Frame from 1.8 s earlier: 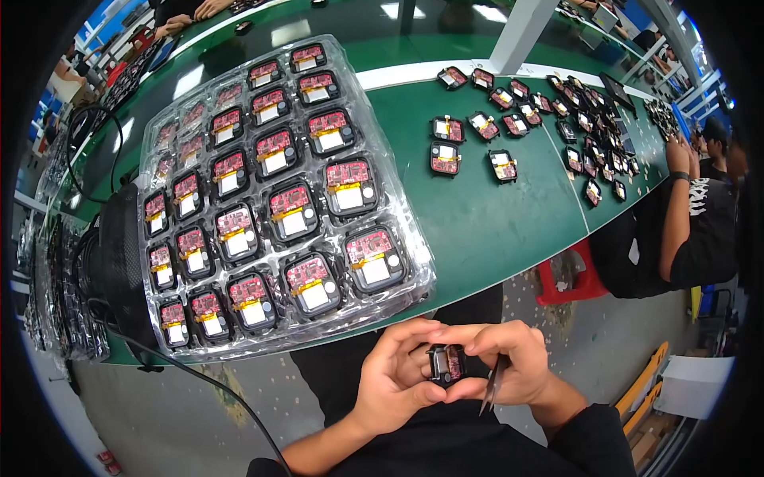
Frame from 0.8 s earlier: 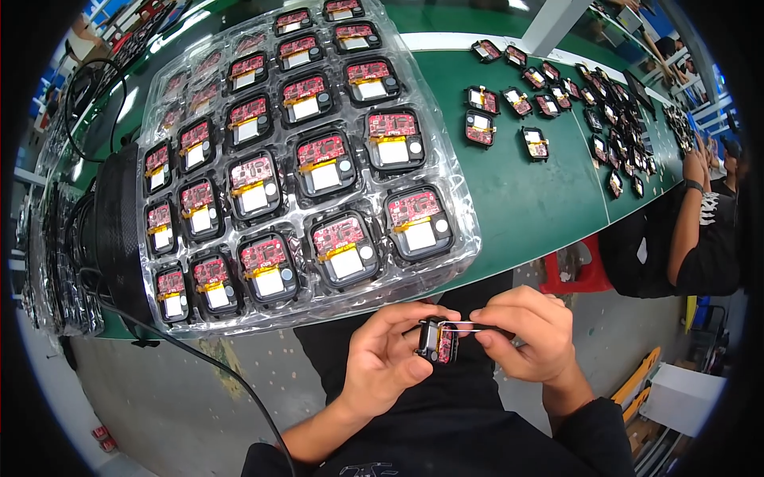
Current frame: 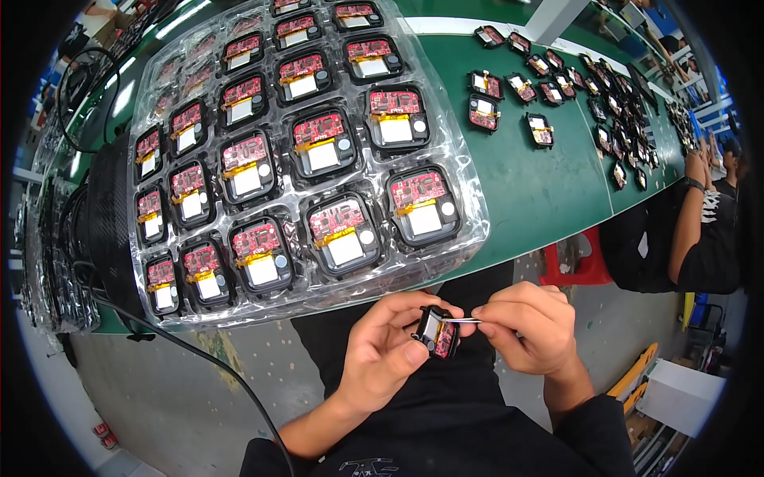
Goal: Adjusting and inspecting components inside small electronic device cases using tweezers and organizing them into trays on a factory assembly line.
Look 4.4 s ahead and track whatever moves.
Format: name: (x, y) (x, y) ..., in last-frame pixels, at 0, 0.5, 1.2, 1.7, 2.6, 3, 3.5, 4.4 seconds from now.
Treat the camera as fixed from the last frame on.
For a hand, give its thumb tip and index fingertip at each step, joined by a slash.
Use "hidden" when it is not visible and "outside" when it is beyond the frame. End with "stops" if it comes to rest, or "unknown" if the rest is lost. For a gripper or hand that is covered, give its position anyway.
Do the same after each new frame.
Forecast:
metal tweezers: (468, 321) (471, 317) (470, 317) (464, 313) (458, 317) (456, 317) (383, 210) (251, 28)
black device case with red circuit board: (437, 332) (439, 328) (445, 329) (442, 325) (438, 329) (437, 329) (473, 382) (247, 24)
left hand: (418, 350)/(435, 296) (418, 344)/(432, 292) (429, 350)/(437, 297) (429, 347)/(431, 297) (426, 350)/(426, 300) (430, 354)/(425, 303) (474, 386)/(461, 378) (382, 313)/(376, 299)
right hand: (479, 323)/(482, 314) (488, 319)/(490, 310) (477, 324)/(483, 312) (473, 318)/(480, 308) (466, 322)/(477, 308) (471, 324)/(477, 312) (451, 409)/(466, 366) (285, 20)/(265, 25)

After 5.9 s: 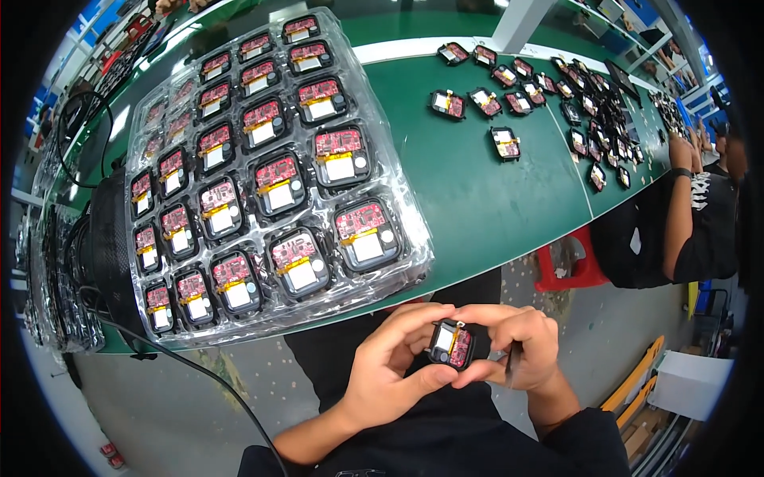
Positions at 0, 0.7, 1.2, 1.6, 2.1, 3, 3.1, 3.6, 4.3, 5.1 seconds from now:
metal tweezers: (510, 361) (444, 324) (442, 329) (437, 327) (440, 332) (527, 180) (524, 177) (508, 168) (509, 173) (510, 201)
black device case with red circuit board: (451, 345) (430, 342) (415, 340) (412, 343) (411, 348) (176, 319) (156, 293) (179, 115) (187, 119) (176, 121)
black device case with red circuit board: (505, 143) (505, 143) (505, 143) (505, 143) (505, 143) (505, 143) (505, 143) (505, 143) (505, 143) (489, 165)
right hand: (453, 387)/(497, 338) (452, 329)/(461, 317) (447, 334)/(456, 322) (447, 331)/(455, 322) (448, 336)/(456, 326) (510, 181)/(520, 162) (512, 170)/(523, 151) (507, 170)/(512, 155) (505, 174)/(509, 158) (494, 185)/(512, 171)

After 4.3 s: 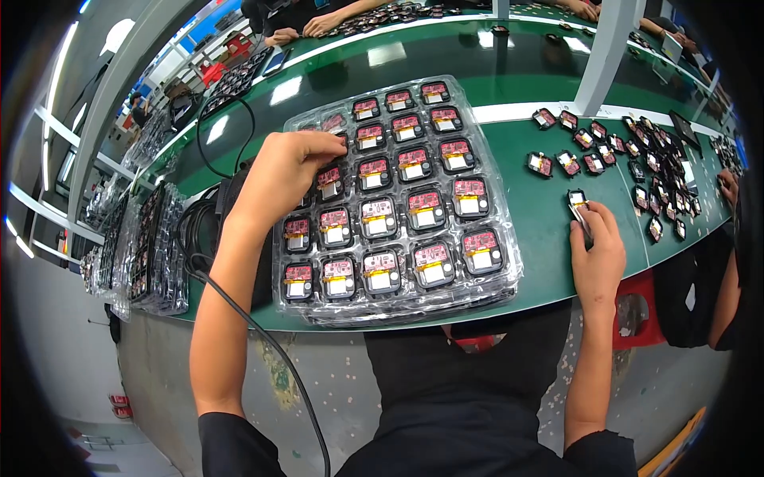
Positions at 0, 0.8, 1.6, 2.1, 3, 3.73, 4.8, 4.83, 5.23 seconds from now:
metal tweezers: (583, 223) (580, 245) (530, 341) (522, 332) (521, 336) (513, 336) (562, 236) (562, 235) hidden
black device case with red circuit board: (577, 200) (569, 214) (509, 336) (506, 336) (507, 341) (504, 342) (304, 152) (304, 150) (295, 159)
left hand: (324, 158)/(338, 143) (360, 213)/(364, 182) (508, 379)/(497, 305) (508, 377)/(500, 308) (509, 379)/(505, 312) (506, 375)/(499, 310) (304, 163)/(305, 153) (300, 164)/(302, 154) (284, 172)/(288, 162)
right hand: (579, 224)/(583, 210) (569, 231)/(583, 220) (524, 348)/(540, 331) (529, 340)/(539, 324) (528, 340)/(535, 330) (522, 342)/(530, 334) (575, 246)/(576, 240) (571, 242)/(572, 236) (536, 202)/(542, 175)

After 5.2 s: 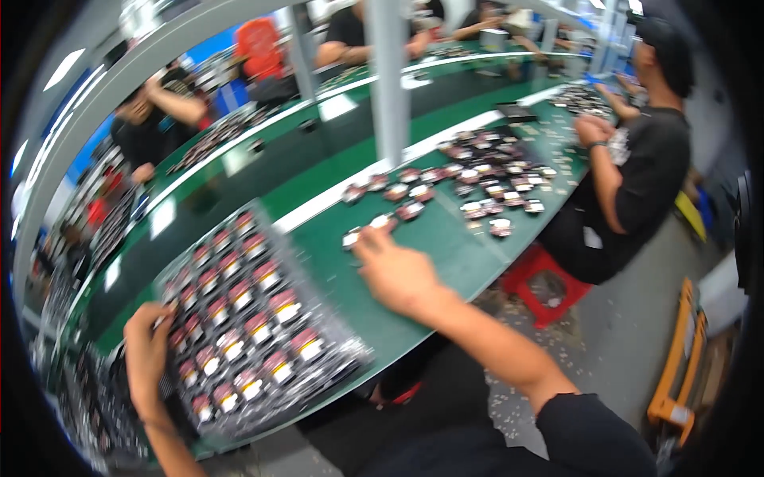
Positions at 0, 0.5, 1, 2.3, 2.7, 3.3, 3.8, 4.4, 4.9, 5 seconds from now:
metal tweezers: hidden hidden hidden hidden hidden (413, 287) (408, 433) (418, 449) (401, 402) (393, 403)
black device case with red circuit board: (353, 240) (368, 262) (363, 267) (368, 271) (366, 272) (370, 270) (336, 410) (372, 413) (348, 409) (349, 407)
left hand: (167, 323)/(167, 314) (158, 330)/(161, 315) (157, 333)/(158, 314) (175, 319)/(173, 301) (176, 319)/(173, 301) (236, 370)/(198, 327) (379, 425)/(339, 374) (378, 427)/(385, 396) (348, 426)/(365, 390) (346, 424)/(362, 387)
right hand: (368, 269)/(364, 244) (375, 285)/(375, 267) (372, 289)/(372, 272) (386, 281)/(384, 266) (385, 281)/(383, 267) (381, 286)/(400, 267) (374, 446)/(385, 405) (386, 442)/(396, 426) (388, 428)/(386, 392) (393, 416)/(390, 393)

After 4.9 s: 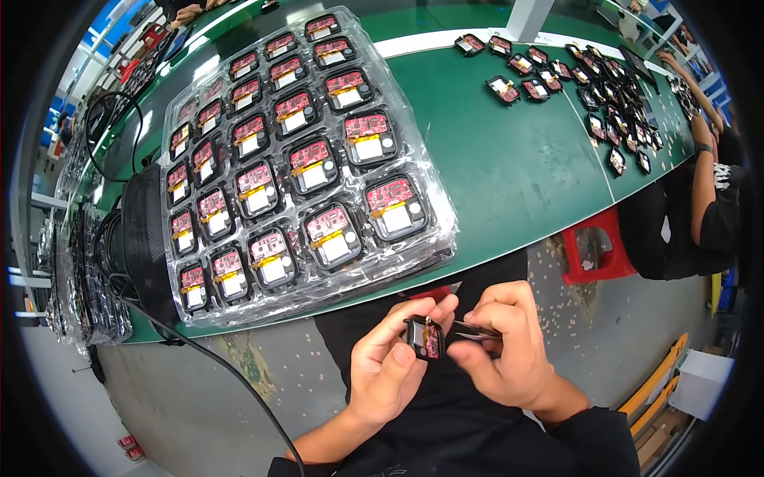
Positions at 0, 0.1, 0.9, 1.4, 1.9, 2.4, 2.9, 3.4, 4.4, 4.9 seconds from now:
metal tweezers: (475, 332) (461, 327) (451, 317) (453, 317) (448, 319) (446, 318) (448, 319) (443, 319) (502, 161) (491, 162)
black device case with red circuit board: (425, 337) (426, 334) hidden hidden (429, 329) (429, 330) (429, 331) (429, 332) (211, 86) (211, 85)
right hand: (441, 359)/(467, 313) (451, 342)/(466, 315) (464, 326)/(473, 315) (466, 325)/(474, 316) (458, 326)/(468, 318) (459, 322)/(469, 316) (461, 322)/(470, 314) (456, 324)/(464, 313) (506, 169)/(510, 163) (473, 137)/(490, 106)

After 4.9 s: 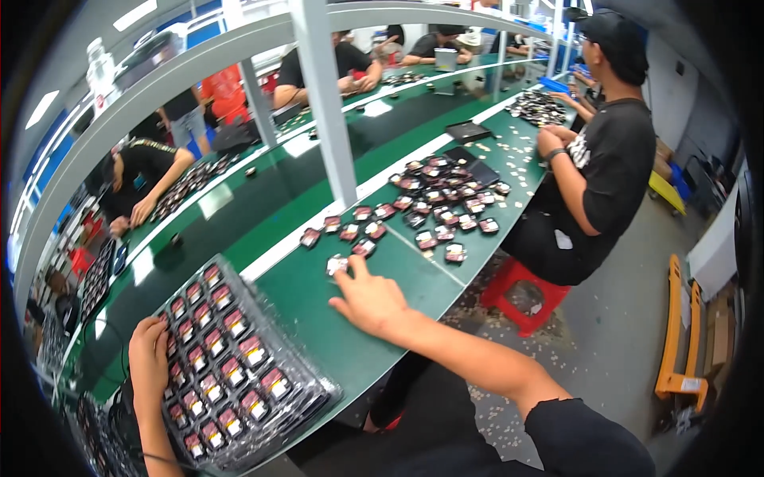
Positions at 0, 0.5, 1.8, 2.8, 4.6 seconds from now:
metal tweezers: (352, 316) (347, 319) (382, 429) (380, 422) (360, 313)
black device case with red circuit board: (338, 265) (353, 309) (346, 429) (339, 431) hidden
left hand: (163, 337)/(163, 325) (315, 470)/(300, 437) (343, 451)/(343, 419) (354, 450)/(343, 419) (161, 340)/(159, 329)
right hand: (339, 302)/(343, 273) (354, 324)/(361, 310) (379, 442)/(372, 420) (389, 421)/(383, 414) (362, 319)/(364, 314)

